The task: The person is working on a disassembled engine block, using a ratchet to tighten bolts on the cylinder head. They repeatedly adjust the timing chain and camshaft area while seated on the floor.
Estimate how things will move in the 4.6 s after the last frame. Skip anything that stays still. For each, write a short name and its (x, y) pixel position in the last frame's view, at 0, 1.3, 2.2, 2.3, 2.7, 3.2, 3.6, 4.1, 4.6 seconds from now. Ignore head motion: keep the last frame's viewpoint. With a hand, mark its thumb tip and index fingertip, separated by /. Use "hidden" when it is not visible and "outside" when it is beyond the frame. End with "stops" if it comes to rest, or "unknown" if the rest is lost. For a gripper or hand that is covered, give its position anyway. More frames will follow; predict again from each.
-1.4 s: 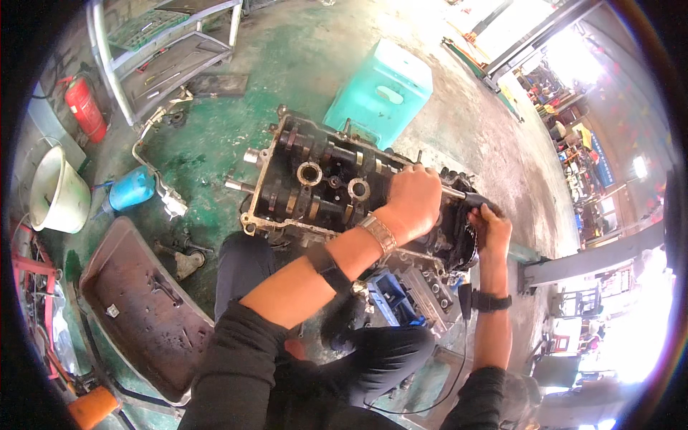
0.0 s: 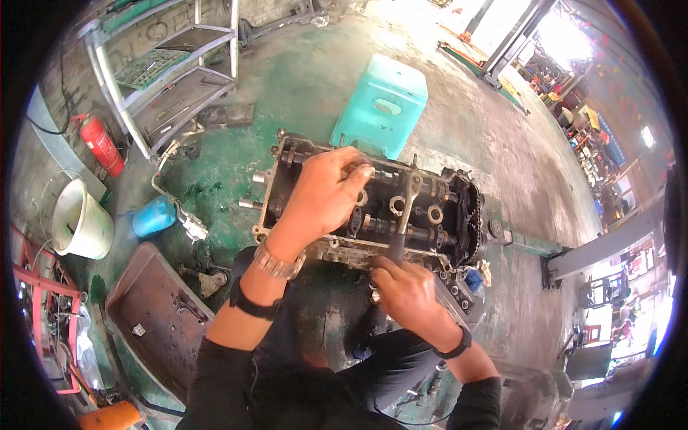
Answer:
ratchet wrench with black handle: (402, 227) (451, 216) (453, 211) (452, 209) (460, 203) (454, 170) (408, 147) (389, 204) (452, 222)
left hand: (368, 170)/(368, 169) (333, 189)/(334, 191) (334, 196)/(335, 196) (333, 196)/(335, 196) (331, 196)/(333, 196) (332, 194)/(334, 194) (328, 193)/(332, 190) (306, 183)/(315, 179) (312, 185)/(318, 184)
right hand: (381, 282)/(379, 277) (470, 229)/(471, 222) (477, 223)/(472, 214) (477, 223)/(473, 214) (476, 208)/(480, 202) (446, 155)/(459, 139) (390, 136)/(391, 102) (355, 243)/(349, 227) (470, 251)/(472, 241)

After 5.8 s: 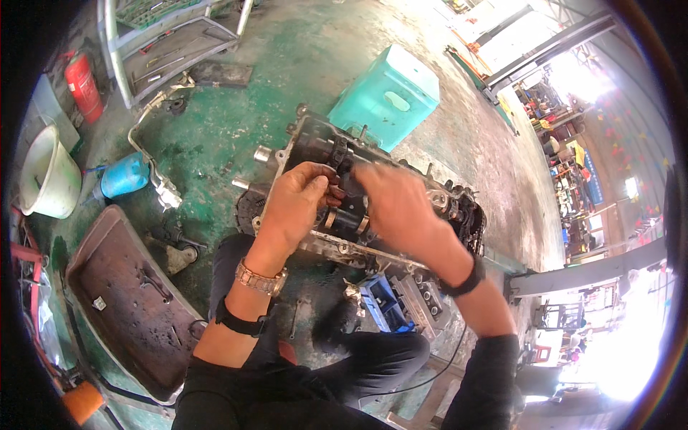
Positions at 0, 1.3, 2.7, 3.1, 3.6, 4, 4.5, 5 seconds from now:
ratchet wrench with black handle: (396, 191) (455, 166) (471, 258) (379, 323) (338, 306) (343, 308) (463, 300) (459, 218)
left hand: (328, 175)/(337, 175) (338, 180)/(343, 177) (327, 174)/(332, 172) (407, 205)/(411, 190) (405, 194)/(410, 184) (398, 185)/(397, 179) (405, 180)/(402, 178) (448, 167)/(436, 176)
right hand: (383, 204)/(366, 179) (448, 137)/(458, 142) (503, 288)/(504, 277) (376, 318)/(377, 307) (335, 315)/(337, 300) (341, 317)/(341, 304) (478, 301)/(473, 299) (468, 254)/(473, 247)

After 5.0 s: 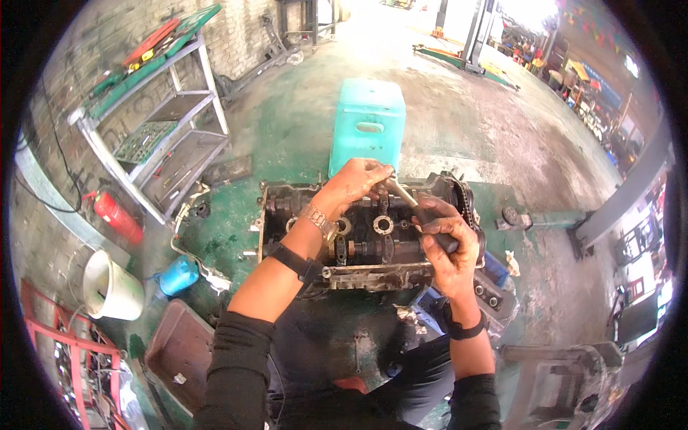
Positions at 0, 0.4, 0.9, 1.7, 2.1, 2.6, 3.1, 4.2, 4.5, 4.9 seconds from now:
ratchet wrench with black handle: (416, 206) (419, 227) (413, 240) (421, 238) (424, 232) (404, 244) (401, 245) (444, 198) (426, 170) (360, 162)
left hand: (393, 167)/(392, 179) (397, 183)/(393, 183) (397, 191)/(395, 188) (393, 194)/(392, 191) (392, 190)/(391, 192) (396, 191)/(394, 195) (397, 191)/(396, 193) (399, 193)/(395, 191) (404, 194)/(393, 194) (323, 202)/(325, 197)
right hand: (425, 236)/(426, 227) (428, 262)/(431, 248) (413, 282)/(419, 264) (431, 275)/(434, 260) (439, 265)/(444, 251) (396, 287)/(409, 262) (385, 295)/(402, 263) (474, 195)/(474, 196) (430, 149)/(438, 155) (349, 161)/(336, 139)

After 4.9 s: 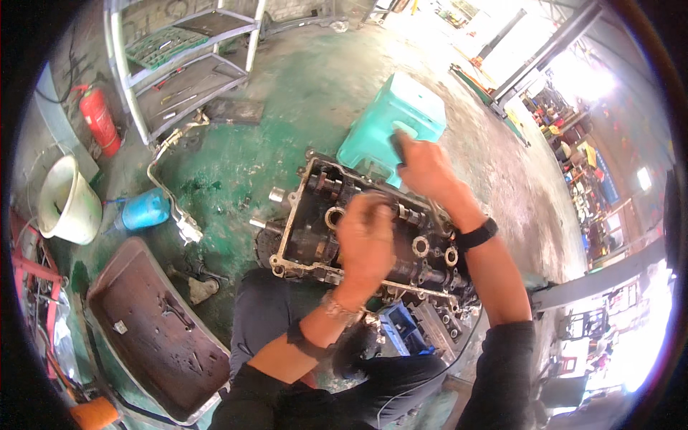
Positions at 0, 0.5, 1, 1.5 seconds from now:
ratchet wrench with black handle: (415, 172) (411, 252) (443, 267) (464, 258)
left hand: (385, 206)/(388, 201) (314, 183)/(315, 180) (427, 217)/(429, 205) (441, 231)/(438, 213)
right hand: (405, 166)/(400, 137) (365, 292)/(366, 281) (432, 310)/(444, 301) (484, 299)/(481, 291)

